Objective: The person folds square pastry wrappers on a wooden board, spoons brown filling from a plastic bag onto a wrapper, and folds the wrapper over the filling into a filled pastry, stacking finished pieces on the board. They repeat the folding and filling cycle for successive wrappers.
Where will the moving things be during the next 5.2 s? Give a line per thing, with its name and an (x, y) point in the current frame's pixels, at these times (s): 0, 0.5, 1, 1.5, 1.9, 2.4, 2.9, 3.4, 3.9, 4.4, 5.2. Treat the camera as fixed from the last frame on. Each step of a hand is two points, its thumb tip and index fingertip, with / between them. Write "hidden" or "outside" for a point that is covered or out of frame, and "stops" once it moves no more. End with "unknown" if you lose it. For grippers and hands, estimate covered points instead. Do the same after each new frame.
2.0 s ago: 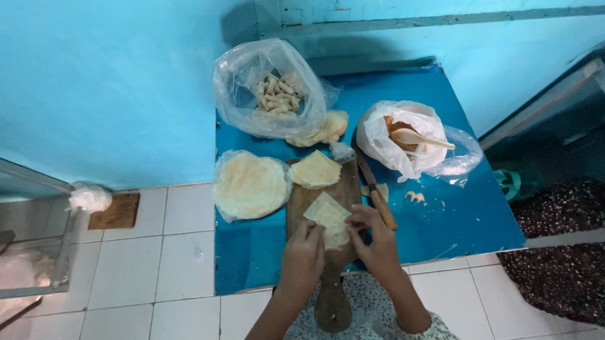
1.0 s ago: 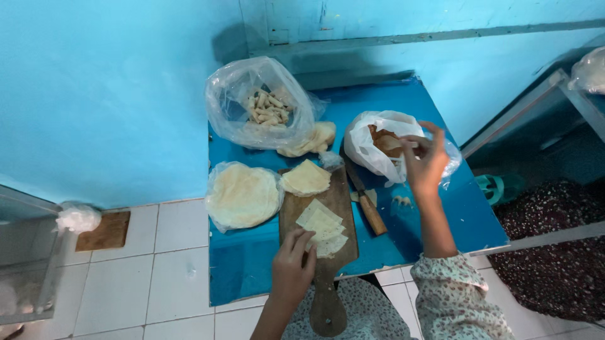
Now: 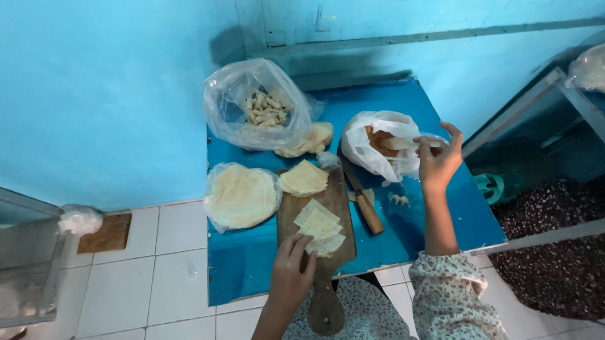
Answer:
white plastic spoon: (410, 144) (412, 146) (406, 145) (384, 203) (337, 238) (385, 202) (399, 142) (416, 144) (419, 154) (349, 233) (346, 246)
left hand: (315, 253)/(310, 238) (312, 259)/(311, 241) (308, 258)/(310, 243) (308, 256)/(305, 248) (307, 257)/(304, 250) (306, 257)/(304, 249) (302, 260)/(302, 249) (306, 256)/(303, 248) (307, 256)/(303, 247) (305, 255)/(303, 244) (306, 254)/(301, 240)
right hand: (422, 131)/(443, 115) (423, 133)/(444, 115) (421, 133)/(443, 116) (406, 200)/(424, 179) (358, 241)/(370, 220) (403, 214)/(428, 203) (400, 130)/(417, 110) (428, 130)/(453, 117) (441, 143)/(468, 134) (366, 231)/(382, 212) (360, 248)/(374, 227)

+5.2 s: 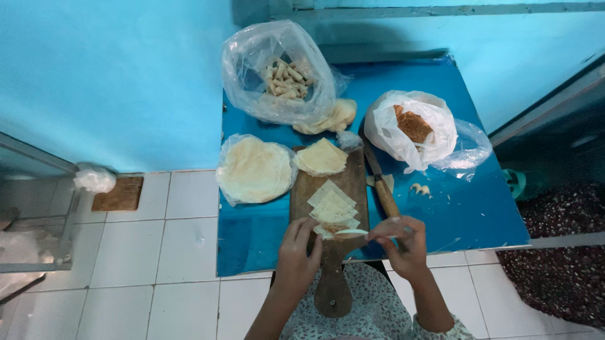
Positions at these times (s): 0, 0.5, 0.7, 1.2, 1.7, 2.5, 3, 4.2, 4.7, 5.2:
white plastic spoon: (361, 232) (363, 227) (368, 227) (354, 233) (368, 220) (418, 135) stops
left hand: (318, 236)/(315, 223) (318, 235)/(319, 221) (315, 236)/(315, 219) (320, 236)/(316, 214) (313, 237)/(315, 212) (314, 238)/(310, 208) (316, 234)/(313, 210) (326, 236)/(324, 212) (323, 233)/(317, 211) (330, 242)/(331, 230)
right hand: (376, 236)/(393, 216) (381, 229)/(403, 212) (388, 231)/(409, 215) (374, 233)/(388, 216) (387, 224)/(408, 205) (354, 234)/(358, 215) (353, 226)/(349, 212) (345, 232)/(365, 202) stops

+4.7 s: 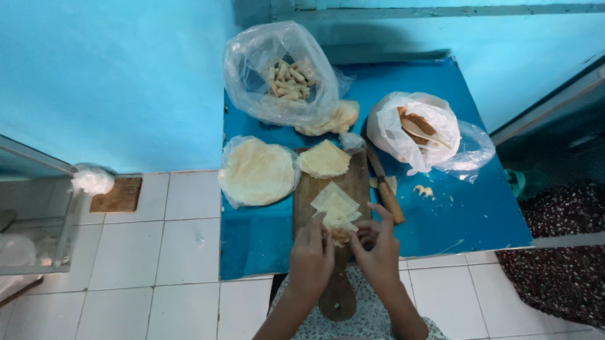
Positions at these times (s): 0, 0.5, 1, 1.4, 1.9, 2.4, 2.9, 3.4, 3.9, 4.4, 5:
left hand: (328, 235)/(322, 213) (335, 244)/(336, 232) (331, 243)/(329, 233) (327, 247)/(333, 237) (331, 251)/(333, 241) (328, 249)/(332, 238) (327, 241)/(324, 220) (326, 239)/(322, 234) (329, 251)/(333, 235) (327, 251)/(330, 237) (323, 252)/(331, 239)
right hand: (350, 233)/(371, 204) (347, 234)/(371, 207) (346, 234)/(372, 207) (344, 239)/(362, 220) (347, 249)/(361, 221) (346, 247)/(357, 225) (346, 235)/(366, 208) (341, 239)/(356, 216) (342, 245)/(352, 222) (346, 247)/(359, 218) (344, 251)/(347, 218)

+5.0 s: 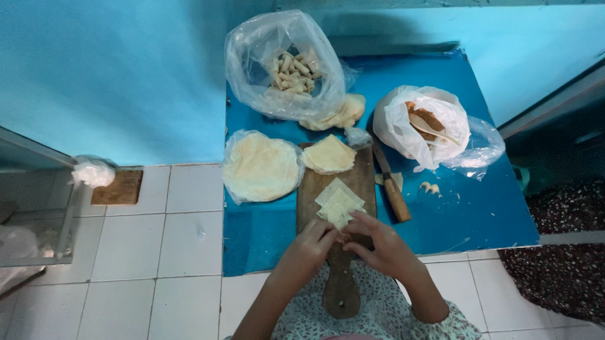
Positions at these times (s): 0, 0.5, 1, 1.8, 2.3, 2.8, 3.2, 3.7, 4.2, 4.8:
left hand: (327, 247)/(335, 234) (332, 240)/(337, 231) (332, 231)/(333, 226) (331, 233)/(336, 227) (332, 222)/(335, 221) (330, 223)/(332, 220) (332, 219)/(334, 213) (333, 218)/(333, 215) (329, 208)/(329, 204) (334, 215)/(336, 211)
right hand: (348, 247)/(352, 213) (347, 233)/(347, 204) (346, 232)/(344, 204) (347, 227)/(346, 192) (348, 231)/(348, 204) (344, 221)/(356, 180) (348, 225)/(350, 197) (347, 216)/(348, 183) (348, 212)/(344, 200) (345, 213)/(352, 184)

